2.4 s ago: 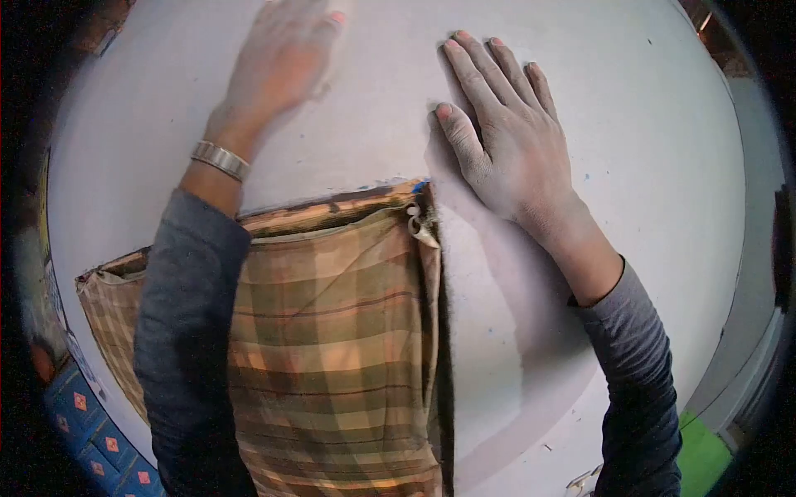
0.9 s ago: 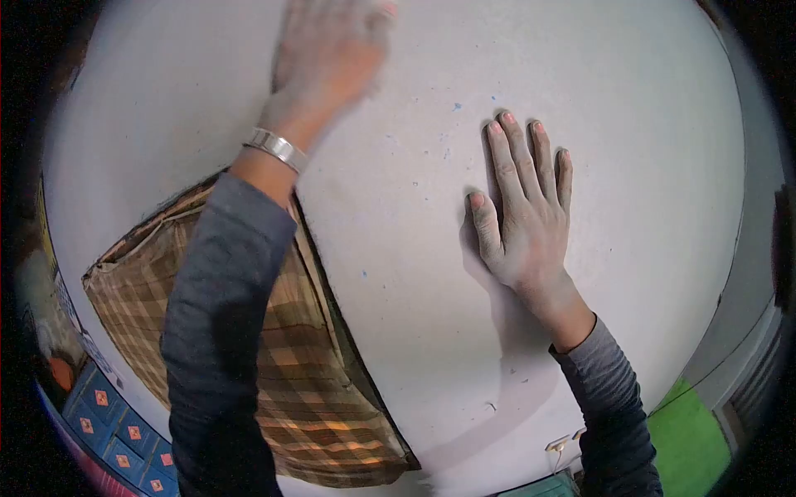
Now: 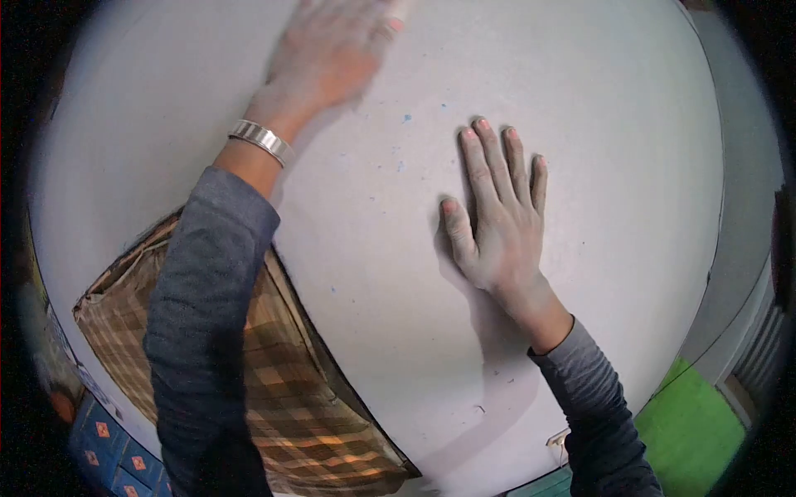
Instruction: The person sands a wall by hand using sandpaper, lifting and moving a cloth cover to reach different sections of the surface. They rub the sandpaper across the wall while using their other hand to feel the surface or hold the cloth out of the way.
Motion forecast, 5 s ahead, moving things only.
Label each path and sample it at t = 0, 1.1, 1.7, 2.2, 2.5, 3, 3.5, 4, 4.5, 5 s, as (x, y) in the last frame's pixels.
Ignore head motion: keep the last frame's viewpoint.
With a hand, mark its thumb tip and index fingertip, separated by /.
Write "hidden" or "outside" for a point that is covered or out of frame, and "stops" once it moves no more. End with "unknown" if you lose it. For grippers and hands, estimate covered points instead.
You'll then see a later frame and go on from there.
white sheet of sandpaper: (367, 19) (456, 69) (353, 121) (396, 258) (387, 248) (369, 296) (390, 313) (411, 328) (355, 289) (423, 353)
left hand: (406, 44)/outside (484, 89)/(499, 42) (401, 155)/(393, 91) (417, 278)/(409, 215) (425, 273)/(416, 208) (416, 286)/(397, 230) (352, 281)/(327, 236) (451, 340)/(455, 290) (437, 328)/(425, 293) (440, 357)/(428, 323)
right hand: (455, 194)/(471, 127) (525, 141)/(561, 96) (548, 141)/(570, 99) (549, 147)/(563, 102) (523, 179)/(532, 128) (473, 269)/(469, 213) (483, 276)/(482, 220) (497, 293)/(498, 241) (509, 340)/(516, 298) (521, 344)/(527, 306)

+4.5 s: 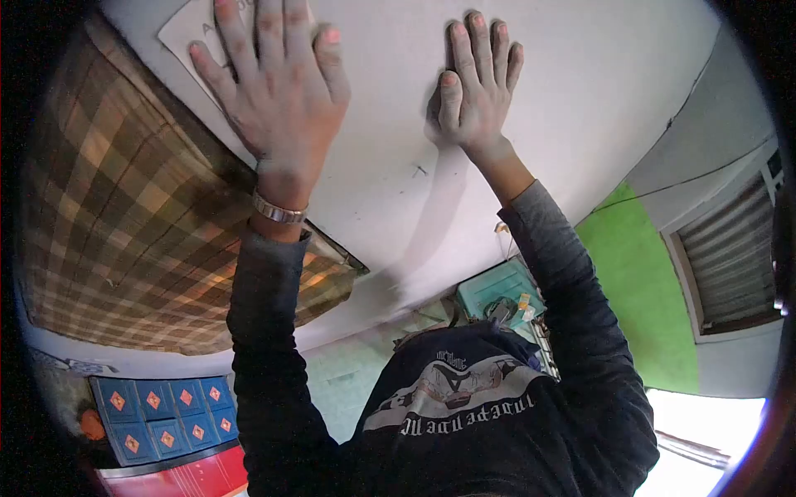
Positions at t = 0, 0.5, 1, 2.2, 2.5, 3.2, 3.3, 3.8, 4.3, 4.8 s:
white sheet of sandpaper: (230, 40) (328, 86) (184, 92) hidden hidden hidden hidden hidden hidden outside
left hand: (349, 65)/(327, 22) (355, 92)/(329, 41) (283, 99)/(256, 81) unknown
right hand: (453, 71)/(460, 22) (469, 82)/(475, 36) (479, 88)/(490, 44) (427, 27)/outside unknown

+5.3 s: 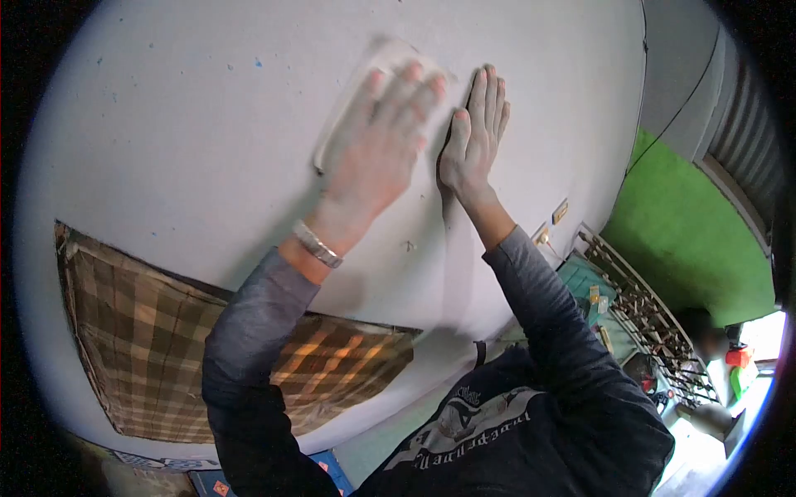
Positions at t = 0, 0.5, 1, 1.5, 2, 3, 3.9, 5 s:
white sheet of sandpaper: (379, 97) (376, 81) (400, 113) (416, 156) (349, 150) (458, 132) (325, 183) (381, 193)
left hand: (406, 114)/(429, 56) (425, 122)/(449, 71) (437, 146)/(464, 102) (439, 182)/(466, 152) (436, 170)/(458, 127) (344, 249)/(353, 233) (300, 249)/(240, 246) (389, 281)/(369, 263)
right hand: (463, 110)/(484, 70) (477, 128)/(496, 94) (479, 139)/(502, 107) (474, 173)/(495, 143) (474, 196)/(496, 168) (445, 117)/(505, 103) (320, 197)/(291, 119) (373, 216)/(351, 186)

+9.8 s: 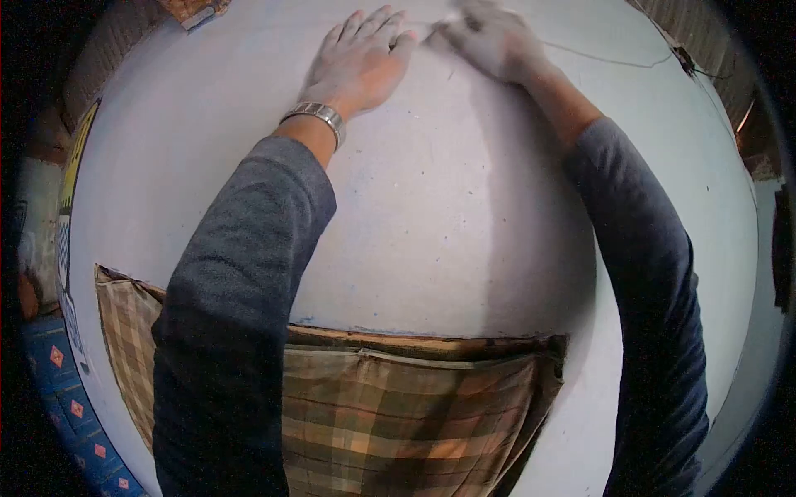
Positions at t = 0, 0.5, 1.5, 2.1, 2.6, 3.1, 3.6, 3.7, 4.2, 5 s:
white sheet of sandpaper: (473, 25) (407, 24) (405, 38) (390, 3) (281, 34) (245, 46) (284, 24) (254, 44) (243, 54) (259, 49)
left hand: (405, 42)/(389, 14) (357, 37)/(352, 12) (330, 36)/(323, 12) (331, 92)/(298, 57) (289, 103)/(247, 80) (275, 114)/(224, 94) (271, 120)/(219, 99) (270, 120)/(218, 100) (266, 126)/(216, 101) (263, 95)/(229, 60)
right hand: (448, 19)/(481, 8) (369, 33)/(386, 0) (387, 42)/(395, 9) outside (255, 56)/(284, 27) (233, 61)/(255, 32) (236, 63)/(250, 40) (243, 68)/(249, 49) (242, 63)/(257, 43) (256, 37)/(270, 27)

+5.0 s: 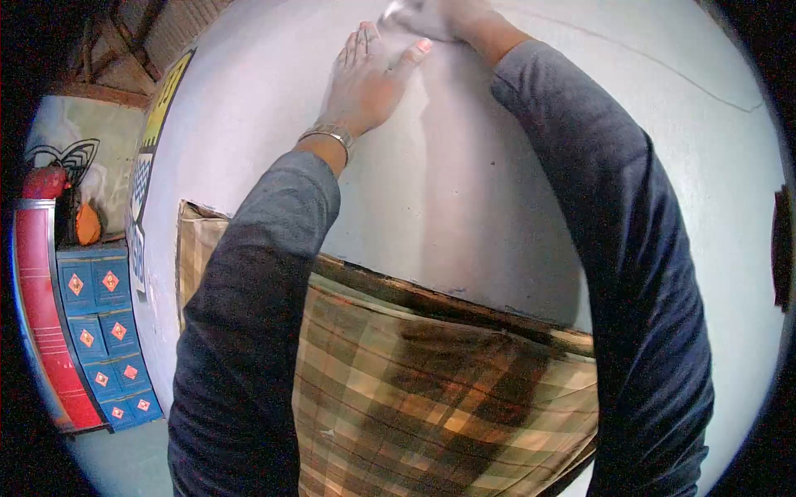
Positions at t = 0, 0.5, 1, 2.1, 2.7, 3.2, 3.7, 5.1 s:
white sheet of sandpaper: (408, 15) (408, 17) outside (449, 4) (391, 3) outside outside hidden
left hand: (420, 61)/(378, 20) (418, 62)/(372, 15) (448, 4)/outside (471, 0)/outside outside (408, 0)/outside (472, 1)/outside unknown
right hand: (409, 3)/outside (411, 16)/outside (558, 22)/(547, 1) (656, 71)/(643, 38) (579, 37)/(557, 12) (579, 37)/(558, 9) (581, 35)/(560, 16) unknown

